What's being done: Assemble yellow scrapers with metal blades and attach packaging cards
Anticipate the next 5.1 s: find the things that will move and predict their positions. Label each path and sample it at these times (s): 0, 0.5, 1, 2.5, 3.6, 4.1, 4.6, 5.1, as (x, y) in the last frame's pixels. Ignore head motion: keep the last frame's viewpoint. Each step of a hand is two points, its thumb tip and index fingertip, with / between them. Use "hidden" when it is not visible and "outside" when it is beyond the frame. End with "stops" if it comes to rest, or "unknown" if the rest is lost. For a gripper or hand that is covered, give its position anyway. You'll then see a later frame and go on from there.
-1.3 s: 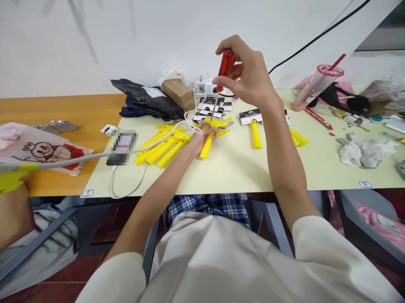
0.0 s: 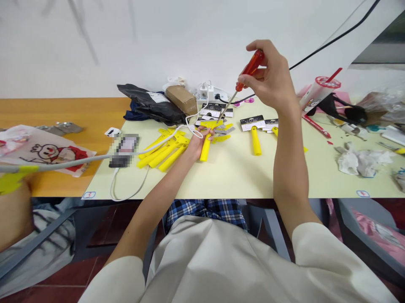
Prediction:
red-handled screwdriver: (242, 82) (231, 88) (224, 92) (233, 99) (231, 97) (237, 101) (232, 100) (232, 102)
right hand: (239, 80)/(244, 52) (228, 87)/(229, 58) (220, 93)/(216, 68) (223, 98)/(229, 89) (219, 98)/(228, 88) (233, 104)/(230, 90) (223, 105)/(231, 86) (228, 104)/(228, 83)

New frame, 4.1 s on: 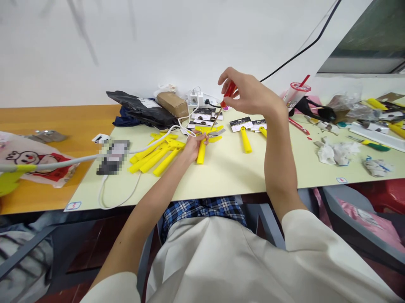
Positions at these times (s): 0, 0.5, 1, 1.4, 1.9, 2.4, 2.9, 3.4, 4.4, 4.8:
red-handled screwdriver: (225, 100) (221, 99) (221, 100) (218, 99) (217, 100) (216, 98) (217, 99) (215, 100) (220, 99) (220, 97)
right hand: (222, 103)/(218, 91) (213, 103)/(219, 87) (218, 102)/(217, 84) (212, 102)/(216, 85) (211, 103)/(207, 83) (213, 99)/(210, 82) (213, 104)/(212, 84) (211, 104)/(210, 87) (213, 102)/(220, 86) (214, 100)/(216, 82)

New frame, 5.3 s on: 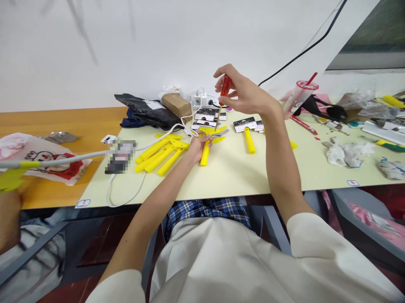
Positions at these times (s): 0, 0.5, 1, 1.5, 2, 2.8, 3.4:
red-handled screwdriver: (223, 98) (227, 97) (223, 101) (221, 98) (284, 36) (208, 133) (234, 124)
yellow scraper: (206, 147) (206, 147) (207, 147) (207, 146) (209, 146) (175, 158) (185, 165)
left hand: (211, 140)/(202, 133) (210, 139)/(202, 133) (210, 137)/(201, 133) (212, 133)/(203, 132) (216, 132)/(207, 131) (179, 168)/(181, 162) (196, 157)/(194, 151)
right hand: (216, 104)/(214, 84) (218, 101)/(221, 86) (215, 104)/(223, 91) (214, 102)/(219, 86) (273, 13)/outside (216, 143)/(208, 133) (228, 132)/(234, 128)

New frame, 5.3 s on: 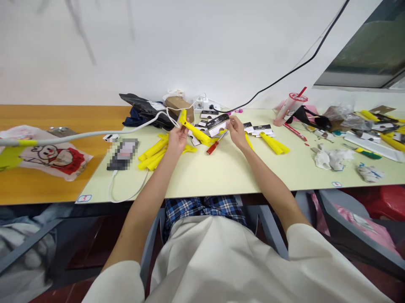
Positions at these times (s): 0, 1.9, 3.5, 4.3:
yellow scraper: (195, 131) (200, 125) (227, 153) (225, 141)
black and white packaging card: (218, 125) hidden (220, 136) (221, 124)
left hand: (182, 123)/(181, 115) (194, 126)/(191, 125) unknown

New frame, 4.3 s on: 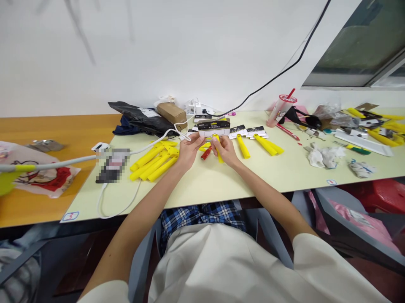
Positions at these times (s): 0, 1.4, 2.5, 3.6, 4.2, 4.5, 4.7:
red-handled screwdriver: (208, 151) (209, 149) (225, 142) (241, 142) (241, 139) (238, 142) (235, 142)
yellow scraper: (218, 146) (246, 142) (249, 146) stops
black and white packaging card: (213, 129) (237, 134) stops
yellow scraper: hidden hidden (177, 152) (218, 147) (222, 140) (222, 142) (221, 143)
left hand: (206, 137)/(203, 134) (215, 153)/(215, 145) (183, 150)/(183, 145) (215, 139)/(212, 143) (203, 145)/(206, 142) (204, 142)/(208, 138) (207, 139)/(208, 141)
right hand: (213, 137)/(215, 145) (241, 144)/(240, 133) (218, 131)/(218, 134) (215, 135)/(220, 136) (224, 126)/(227, 132) (221, 129)/(225, 133) (220, 130)/(224, 135)

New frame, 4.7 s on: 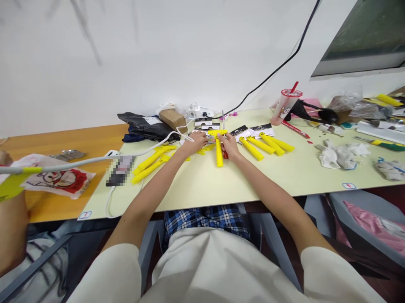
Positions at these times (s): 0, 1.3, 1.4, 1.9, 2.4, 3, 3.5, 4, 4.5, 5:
red-handled screwdriver: (224, 145) (214, 151) (215, 150) (226, 137) (233, 132) (219, 141) (215, 151) (215, 151) (216, 151) (217, 147)
yellow scraper: (218, 146) (212, 158) (214, 159) (222, 149) (226, 147) (221, 155) (214, 160) (205, 162) (200, 162) (201, 158)
yellow clamp plate: hidden hidden hidden hidden (211, 143) (193, 133) (206, 143) (205, 144) (204, 144) (204, 141)
left hand: (206, 142)/(208, 144) (204, 139)/(205, 140) (205, 140)/(205, 141) (203, 138)/(203, 138) (207, 147)/(207, 148) (192, 127)/(192, 133) (206, 138)/(206, 142) (207, 139)/(207, 142) (204, 138)/(206, 141) (201, 135)/(200, 135)
right hand: (216, 133)/(221, 137) (203, 143)/(213, 150) (204, 143)/(214, 150) (217, 131)/(221, 138) (223, 130)/(227, 137) (210, 139)/(213, 143) (206, 145)/(211, 151) (205, 143)/(208, 147) (209, 144)/(208, 144) (209, 142)/(215, 143)

